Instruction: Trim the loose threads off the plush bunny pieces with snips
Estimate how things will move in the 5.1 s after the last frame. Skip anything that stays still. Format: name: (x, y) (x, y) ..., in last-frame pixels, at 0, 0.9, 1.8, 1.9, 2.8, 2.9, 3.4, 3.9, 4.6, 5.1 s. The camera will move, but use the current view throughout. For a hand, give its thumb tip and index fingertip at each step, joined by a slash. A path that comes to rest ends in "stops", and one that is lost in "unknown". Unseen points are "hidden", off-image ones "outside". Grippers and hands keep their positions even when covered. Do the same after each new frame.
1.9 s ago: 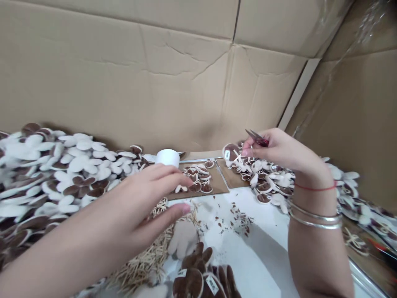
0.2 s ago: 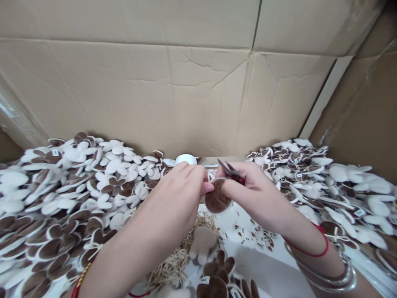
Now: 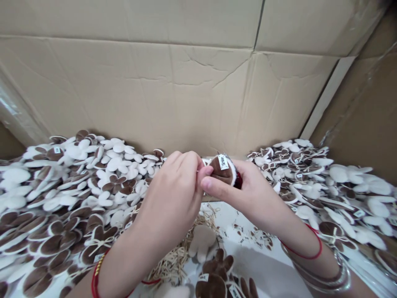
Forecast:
brown and white plush bunny piece: (221, 171) (220, 177) (227, 183) (229, 184) (257, 173) (269, 180) (239, 171) (221, 181) (228, 205) (229, 192)
red-handled thread snips: (238, 177) (240, 171) (243, 177) (244, 177) (258, 220) (260, 229) (260, 156) (242, 170) (238, 183) (248, 173)
cream string bow: hidden (200, 182) hidden hidden (191, 169) (207, 175) (180, 176) hidden hidden hidden
small white label tag: (223, 162) (221, 167) (233, 162) (235, 161) (253, 149) (276, 149) (250, 154) (216, 177) (226, 185) (223, 180)
left hand: (206, 167)/(201, 186) (222, 189)/(209, 205) (226, 177)/(225, 190) (224, 174)/(223, 190) (209, 165)/(188, 197) (208, 161)/(188, 197) (193, 179)/(195, 180) (208, 180)/(190, 198) (230, 192)/(219, 220) (218, 173)/(209, 203)
right hand: (200, 185)/(215, 191) (210, 184)/(221, 199) (228, 167)/(250, 208) (230, 167)/(252, 211) (249, 157)/(274, 202) (269, 153)/(293, 206) (238, 176)/(253, 186) (208, 197)/(230, 193) (219, 208)/(243, 213) (219, 203)/(230, 205)

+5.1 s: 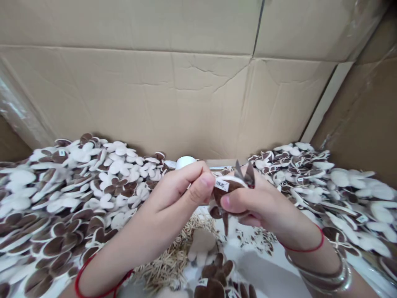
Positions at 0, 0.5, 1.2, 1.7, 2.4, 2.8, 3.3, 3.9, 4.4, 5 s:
brown and white plush bunny piece: (227, 195) (215, 199) (228, 204) (239, 207) (218, 165) (220, 167) (221, 168) (218, 169) (227, 176) (245, 164)
red-handled thread snips: (246, 177) (231, 190) (242, 171) (231, 172) (236, 172) (238, 183) (237, 184) (240, 179) (249, 183) (247, 218)
small white label tag: (221, 184) (219, 182) (216, 179) hidden hidden (208, 186) (207, 184) (211, 191) (215, 197) (216, 192)
left hand: (217, 177)/(208, 206) (211, 183)/(204, 203) (207, 169)/(206, 190) (212, 194)/(216, 210) (215, 181)/(213, 199) (211, 180)/(208, 196) (207, 178)/(200, 193) (217, 178)/(219, 206) (217, 187)/(201, 207) (218, 186)/(205, 206)
right hand: (218, 206)/(228, 209) (203, 209)/(221, 211) (217, 187)/(232, 196) (218, 187)/(225, 196) (208, 170)/(222, 192) (209, 174)/(229, 194) (212, 173)/(234, 198) (208, 190)/(226, 210) (220, 195)/(250, 218) (254, 176)/(275, 199)

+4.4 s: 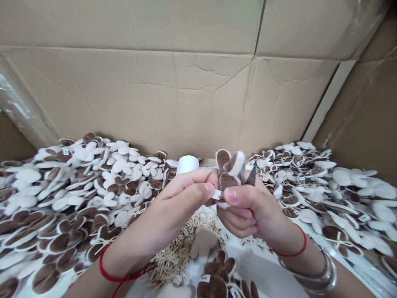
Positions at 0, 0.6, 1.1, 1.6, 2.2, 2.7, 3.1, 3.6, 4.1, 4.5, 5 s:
brown and white plush bunny piece: (229, 174) (246, 162) (257, 135) (222, 171) (209, 177) (200, 177) (202, 178) (202, 177) (202, 178) (201, 175) (206, 181)
red-handled thread snips: (251, 180) (249, 215) (261, 185) (252, 180) (254, 182) (238, 203) (238, 205) (241, 205) (237, 209) stops
left hand: (219, 184)/(204, 204) (220, 183)/(208, 203) (245, 213)/(251, 217) (224, 176)/(223, 150) (224, 183)/(207, 190) (203, 185)/(188, 195) (206, 184)/(192, 195) (201, 184)/(192, 194) (194, 185)/(191, 194) (191, 183)/(188, 194) (197, 191)/(194, 201)
right hand: (222, 192)/(251, 215) (255, 174)/(276, 197) (264, 139)/(285, 166) (230, 181)/(252, 196) (246, 161)/(252, 209) (216, 178)/(240, 220) (215, 180)/(242, 219) (213, 184)/(242, 219) (204, 179)/(233, 215) (205, 173)/(231, 215) (210, 179)/(235, 219)

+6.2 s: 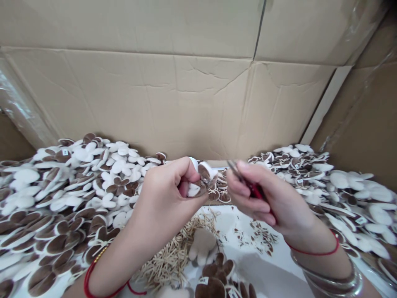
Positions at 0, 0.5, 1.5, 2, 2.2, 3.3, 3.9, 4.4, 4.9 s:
brown and white plush bunny piece: (202, 177) (213, 172) (211, 172) (217, 169) (217, 178) (209, 181) (212, 183) (213, 185) (209, 184)
red-handled thread snips: (250, 185) (247, 173) (266, 172) (254, 170) (253, 174) (246, 214) (248, 212) (254, 209) (242, 208)
left hand: (198, 188)/(189, 194) (216, 181)/(201, 161) (214, 175)/(207, 181) (213, 179)/(220, 162) (223, 189)/(222, 164) (211, 178)/(204, 192) (208, 184)/(208, 195) (206, 184)/(208, 197) (201, 182)/(203, 199)
right hand: (228, 163)/(241, 197) (213, 183)/(237, 191) (226, 180)/(233, 180) (218, 173)/(227, 185) (222, 183)/(234, 194) (220, 188)/(239, 241) (223, 189)/(243, 235) (233, 185)/(250, 235) (219, 184)/(240, 223)

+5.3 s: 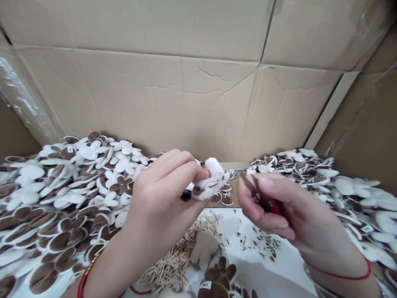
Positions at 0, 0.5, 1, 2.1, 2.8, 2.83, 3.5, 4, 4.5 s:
brown and white plush bunny piece: (210, 180) (222, 176) (225, 183) (223, 170) (223, 169) (223, 169) (226, 175) (228, 189) (228, 182)
red-handled thread snips: (264, 200) (267, 177) (268, 180) (272, 176) (256, 182) (256, 182) (249, 186) (261, 184) (264, 180)
left hand: (210, 175)/(204, 190) (231, 189)/(219, 156) (214, 174)/(215, 180) (214, 173)/(215, 181) (224, 177)/(222, 187) (225, 177)/(224, 188) (225, 185)/(221, 202) (226, 189)/(220, 202) (207, 179)/(204, 195)
right hand: (245, 177)/(252, 216) (224, 185)/(232, 183) (224, 191)/(236, 191) (230, 174)/(236, 179) (215, 189)/(227, 190) (215, 190)/(228, 191) (216, 191)/(229, 203) (230, 186)/(240, 217) (234, 183)/(261, 209)

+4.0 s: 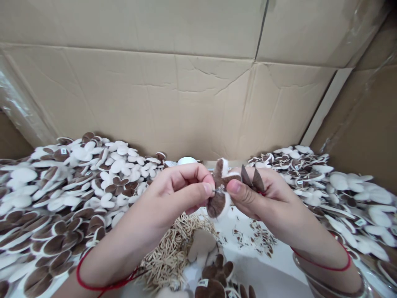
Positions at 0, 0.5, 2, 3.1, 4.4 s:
brown and white plush bunny piece: (221, 188) (221, 181) (224, 177) (223, 183) (230, 187)
red-handled thread snips: (253, 182) (257, 178) (260, 182) (250, 182) (256, 174)
left hand: (219, 188)/(213, 201) (199, 178)/(196, 195) (208, 182)/(216, 189) (217, 184)/(209, 202) (207, 179)/(214, 187)
right hand: (222, 185)/(233, 216) (227, 182)/(254, 206) (232, 183)/(221, 191) (225, 183)/(228, 187) (226, 174)/(242, 193)

